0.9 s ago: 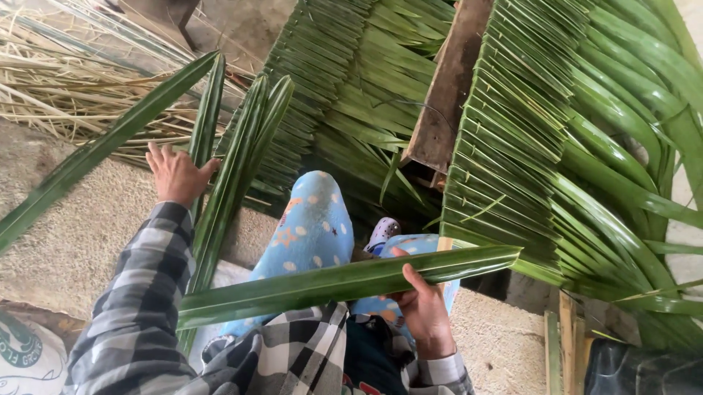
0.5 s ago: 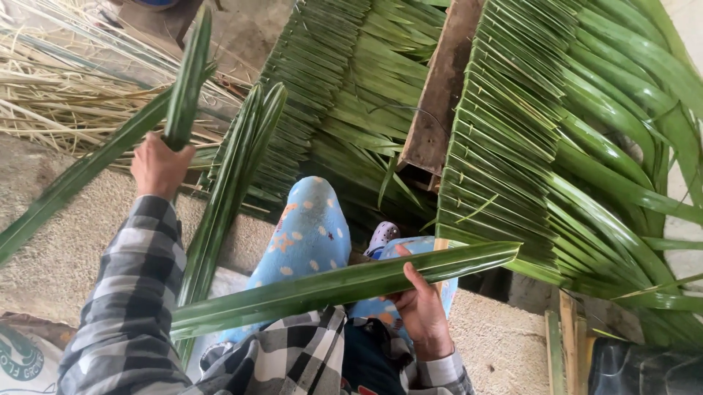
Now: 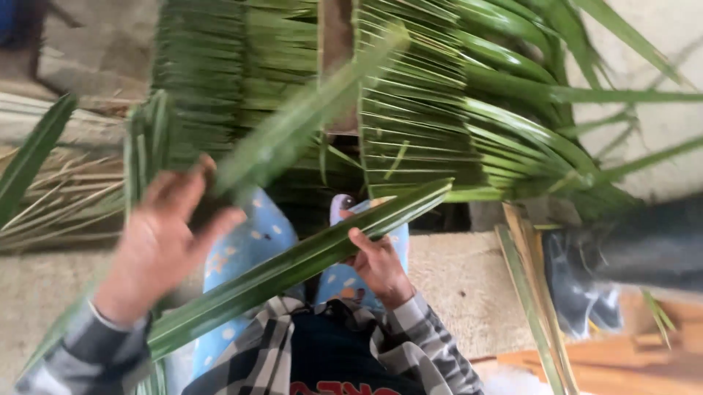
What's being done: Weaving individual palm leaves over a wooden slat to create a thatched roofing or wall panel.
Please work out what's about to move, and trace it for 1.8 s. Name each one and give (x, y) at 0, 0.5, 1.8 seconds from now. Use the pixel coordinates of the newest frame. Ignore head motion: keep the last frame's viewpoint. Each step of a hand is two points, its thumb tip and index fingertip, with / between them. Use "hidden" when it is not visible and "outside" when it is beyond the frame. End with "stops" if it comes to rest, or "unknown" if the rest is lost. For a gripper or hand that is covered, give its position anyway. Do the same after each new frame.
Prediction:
long green palm leaf: (291, 267) (325, 264) (275, 232)
long green palm leaf: (236, 178) (245, 257) (270, 213)
left hand: (238, 214)/(211, 159) (336, 235)/(331, 206) (385, 206)/(381, 182)
right hand: (354, 233)/(344, 215) (372, 242)/(370, 230) (416, 194)/(410, 197)

